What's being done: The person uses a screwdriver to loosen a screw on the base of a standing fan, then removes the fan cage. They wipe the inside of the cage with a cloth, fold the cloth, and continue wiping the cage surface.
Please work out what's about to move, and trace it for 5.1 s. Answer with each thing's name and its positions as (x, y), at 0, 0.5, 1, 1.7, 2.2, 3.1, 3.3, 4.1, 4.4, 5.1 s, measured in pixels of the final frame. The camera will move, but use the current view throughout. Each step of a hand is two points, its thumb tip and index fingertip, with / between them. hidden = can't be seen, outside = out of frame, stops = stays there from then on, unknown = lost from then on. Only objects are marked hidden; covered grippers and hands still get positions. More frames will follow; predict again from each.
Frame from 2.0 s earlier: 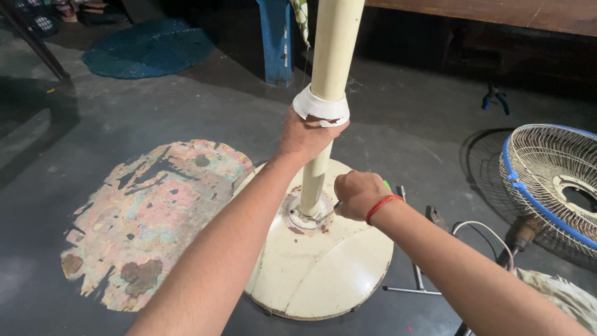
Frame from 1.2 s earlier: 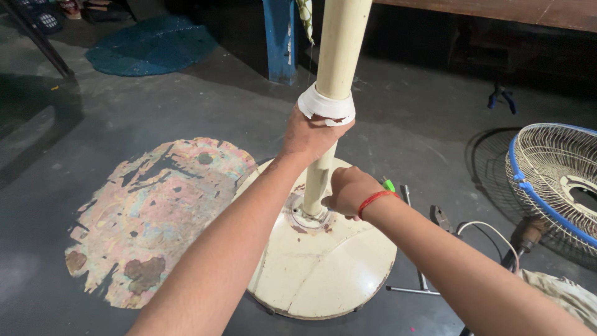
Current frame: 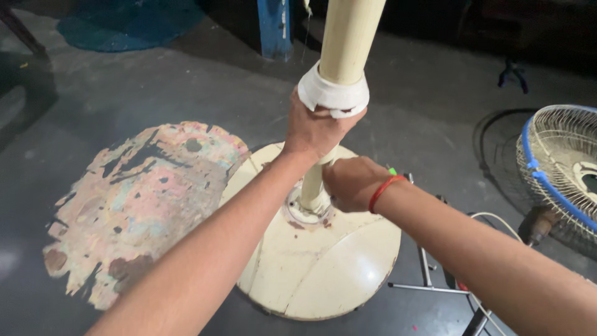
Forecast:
cream pedestal fan stand: (314, 175) (314, 166) (315, 169) (318, 170) (324, 155) (320, 171) stops
left hand: (367, 106)/(354, 80) (358, 106)/(349, 89) (352, 107)/(339, 87) (359, 107)/(343, 87) (363, 107)/(331, 67) (359, 108)/(336, 80) (362, 111)/(345, 80) (363, 106)/(350, 84) (358, 106)/(352, 89) (358, 107)/(350, 88)
right hand: (340, 195)/(342, 189) (339, 195)/(336, 197) (326, 181)/(335, 173) (343, 144)/(341, 180) (308, 163)/(314, 193) (339, 192)/(355, 203) (340, 200)/(350, 201) (340, 194)/(343, 193) (339, 202)/(338, 194) (348, 197)/(351, 204)

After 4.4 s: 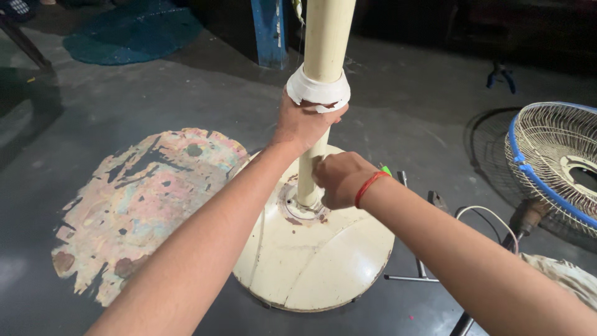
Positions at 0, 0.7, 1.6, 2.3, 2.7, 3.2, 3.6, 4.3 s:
left hand: (346, 104)/(339, 88) (346, 105)/(338, 88) (340, 104)/(329, 87) (337, 103)/(330, 93) (339, 104)/(327, 87) (343, 106)/(328, 87) (343, 104)/(331, 88) (347, 104)/(328, 78)
right hand: (332, 195)/(331, 189) (340, 190)/(344, 198) (337, 196)/(343, 196) (329, 190)/(341, 194) (324, 189)/(335, 194) (333, 188)/(325, 175) (337, 184)/(342, 191) (345, 193)/(344, 195)

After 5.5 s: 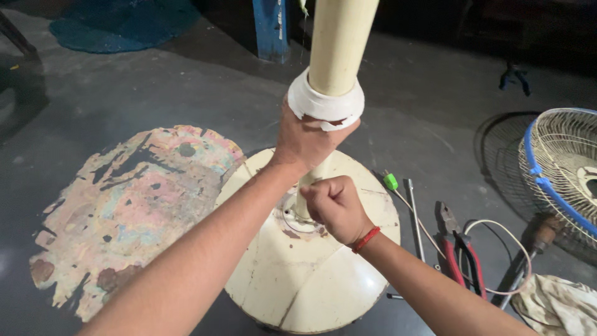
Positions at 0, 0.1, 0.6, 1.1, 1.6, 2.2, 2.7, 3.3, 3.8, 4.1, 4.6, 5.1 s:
cream pedestal fan stand: (315, 173) (320, 171) (324, 179) (308, 180) (311, 174) (315, 177) (315, 179) (315, 181) (316, 196) (315, 195) (313, 197) (312, 192)
blue-handled screwdriver: hidden hidden (343, 207) (382, 187) (381, 194) (357, 202) (347, 202) (344, 199) (338, 205) (344, 205) (350, 201) (363, 200)
left hand: (358, 120)/(338, 87) (358, 121)/(332, 83) (358, 98)/(318, 82) (339, 92)/(299, 81) (344, 87)/(337, 87) (348, 113)/(348, 89) (349, 115)/(348, 104) (351, 114)/(347, 101) (349, 135)/(313, 111) (350, 138)/(333, 114) (351, 140)/(347, 121) (345, 135)/(311, 105)
right hand: (306, 190)/(321, 215) (298, 198)/(319, 219) (352, 160)/(356, 186) (410, 121)/(418, 157) (402, 128)/(413, 161) (369, 146)/(378, 176) (350, 147)/(363, 174) (348, 141)/(350, 166) (347, 144)/(338, 180) (356, 149)/(361, 182) (370, 150)/(379, 183) (370, 163)/(372, 188)

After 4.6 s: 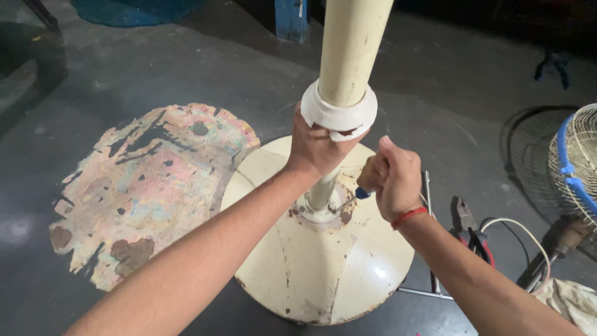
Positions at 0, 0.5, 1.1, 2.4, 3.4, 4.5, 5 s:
blue-handled screwdriver: (361, 193) (375, 191) (359, 194) hidden (354, 200) hidden (354, 193)
left hand: (368, 128)/(365, 107) (361, 122)/(326, 87) (363, 123)/(351, 98) (365, 127)/(336, 91) (367, 129)/(324, 95) (366, 132)/(337, 93) (356, 127)/(321, 98)
right hand: (387, 140)/(394, 176) (386, 153)/(386, 179) (360, 188)/(364, 194) (339, 195)/(353, 191) (369, 156)/(365, 191) (339, 188)/(352, 204) (350, 172)/(368, 185)

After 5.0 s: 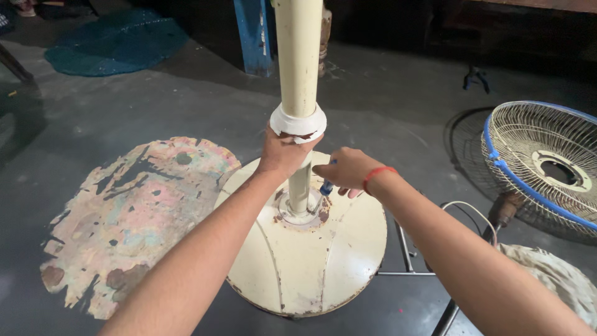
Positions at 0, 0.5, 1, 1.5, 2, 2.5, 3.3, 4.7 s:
blue-handled screwdriver: (326, 188) (325, 182) (326, 173) (331, 175) hidden hidden (332, 189) hidden
left hand: (321, 133)/(290, 114) (320, 135)/(292, 114) (322, 136)/(305, 116) (325, 138)/(310, 118) (327, 139)/(318, 122) (329, 138)/(323, 121) (318, 137)/(299, 114) (326, 138)/(316, 122)
right hand: (320, 171)/(337, 180) (312, 177)/(328, 167) (309, 170)/(317, 173) (318, 157)/(322, 187) (327, 169)/(335, 187) (316, 180)/(333, 191) (323, 169)/(338, 173) (320, 166)/(326, 187)

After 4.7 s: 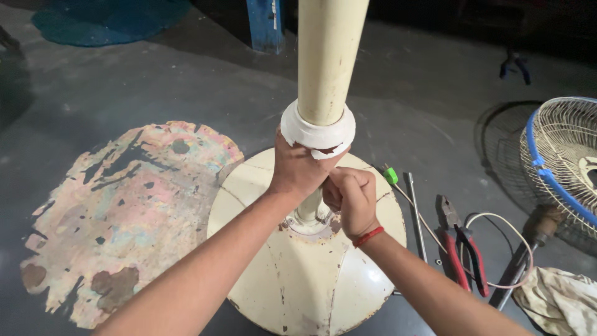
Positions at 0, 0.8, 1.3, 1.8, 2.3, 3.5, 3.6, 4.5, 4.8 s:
cream pedestal fan stand: (310, 204) (307, 198) (307, 188) (308, 184) (310, 185) (314, 177) (314, 179) (308, 172) (309, 172)
blue-handled screwdriver: hidden (345, 189) (415, 202) (428, 203) (420, 205) (477, 280) (480, 287) (498, 266) (498, 266)
left hand: (347, 144)/(337, 124) (341, 141)/(311, 109) (331, 142)/(309, 107) (330, 144)/(321, 121) (332, 144)/(324, 127) (328, 128)/(323, 124) (328, 129)/(322, 122) (309, 119)/(305, 116) (310, 118)/(306, 117)
right hand: (336, 174)/(342, 200) (329, 194)/(337, 210) (433, 152)/(433, 180) (439, 152)/(441, 180) (429, 153)/(430, 181) (486, 285)/(471, 273) (494, 294)/(474, 284) (427, 264)/(423, 254) (431, 271)/(426, 262)

